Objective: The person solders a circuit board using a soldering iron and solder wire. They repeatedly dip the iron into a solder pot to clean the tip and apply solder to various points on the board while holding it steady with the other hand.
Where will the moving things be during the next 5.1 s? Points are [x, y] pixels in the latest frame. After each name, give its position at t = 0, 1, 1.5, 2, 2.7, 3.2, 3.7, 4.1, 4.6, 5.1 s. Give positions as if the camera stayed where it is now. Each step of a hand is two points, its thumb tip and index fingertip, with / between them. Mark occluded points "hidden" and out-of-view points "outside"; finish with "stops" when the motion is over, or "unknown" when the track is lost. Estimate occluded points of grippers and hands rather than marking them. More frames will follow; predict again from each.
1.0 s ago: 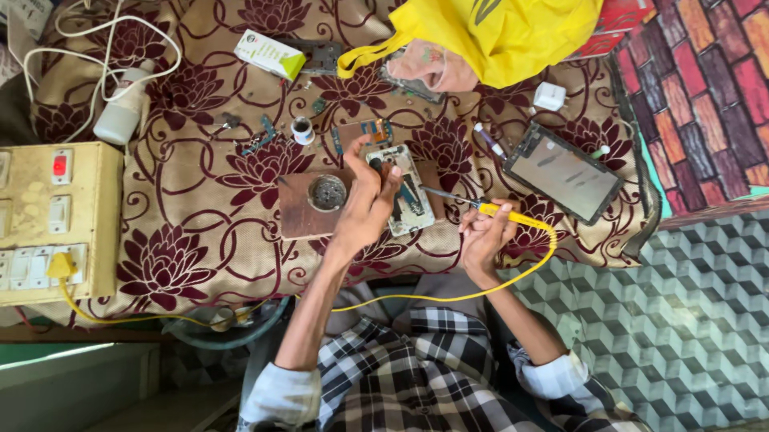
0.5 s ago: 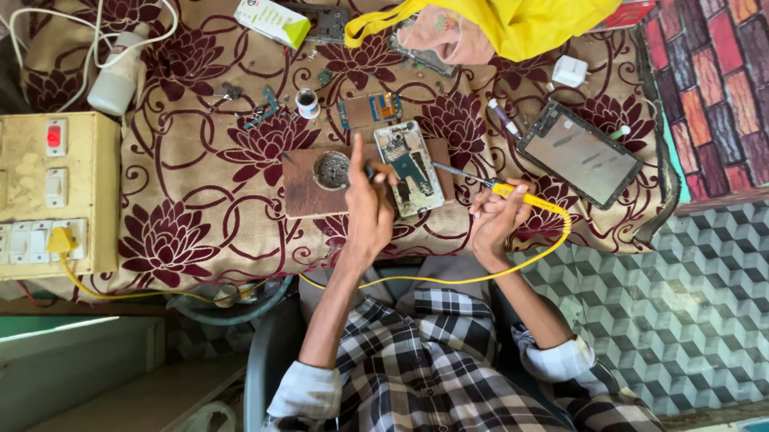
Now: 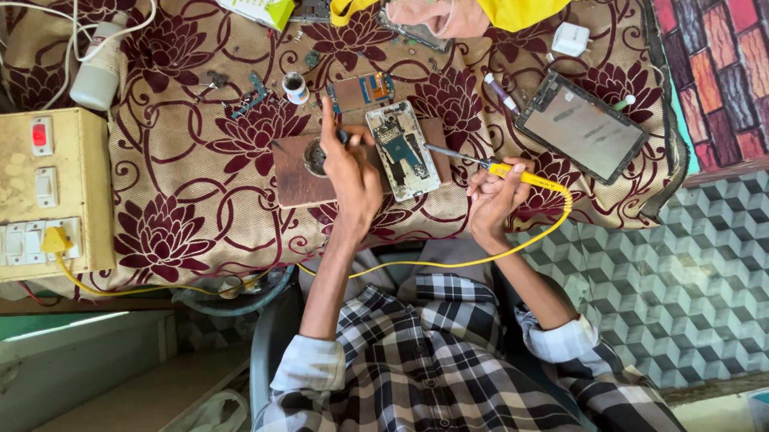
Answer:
small screwdriver with grey cap: [344, 137] [371, 122] [382, 122] [379, 131] [399, 147] [393, 151] [397, 154] [392, 156] [381, 154] [382, 155]
left hand: [351, 150]/[322, 102] [370, 120]/[380, 116] [383, 140]/[390, 125] [377, 147]/[387, 122] [387, 156]/[410, 121] [382, 157]/[405, 128] [383, 165]/[409, 129] [383, 168]/[406, 137] [377, 163]/[396, 139] [375, 166]/[396, 138]
right hand: [523, 169]/[506, 162] [518, 170]/[502, 162] [519, 169]/[503, 161] [517, 172]/[501, 165] [519, 169]/[502, 168] [507, 168]/[497, 172] [512, 164]/[502, 170] [516, 156]/[509, 167] [506, 163]/[504, 172] [504, 162]/[506, 173]

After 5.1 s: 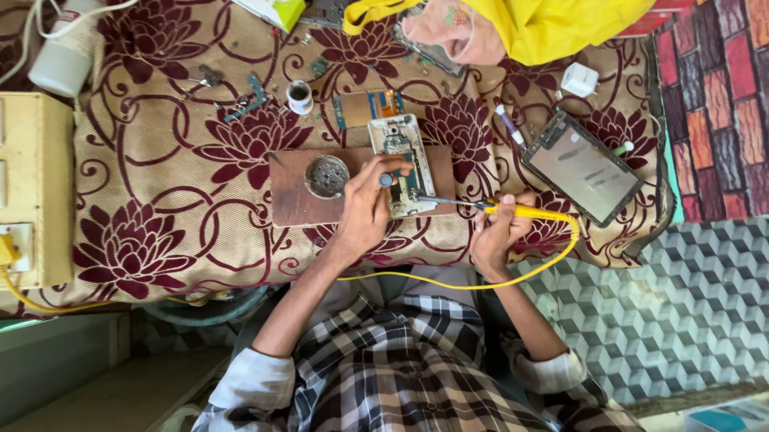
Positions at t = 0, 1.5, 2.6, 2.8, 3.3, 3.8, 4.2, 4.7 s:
small screwdriver with grey cap: [387, 180] [390, 183] [395, 185] [393, 183] [389, 184] [456, 298] [474, 298] [405, 266]
left hand: [378, 190]/[406, 166] [380, 193]/[408, 169] [381, 196]/[408, 177] [379, 194]/[405, 176] [383, 190]/[405, 178] [477, 347]/[494, 335] [462, 306]/[479, 310] outside

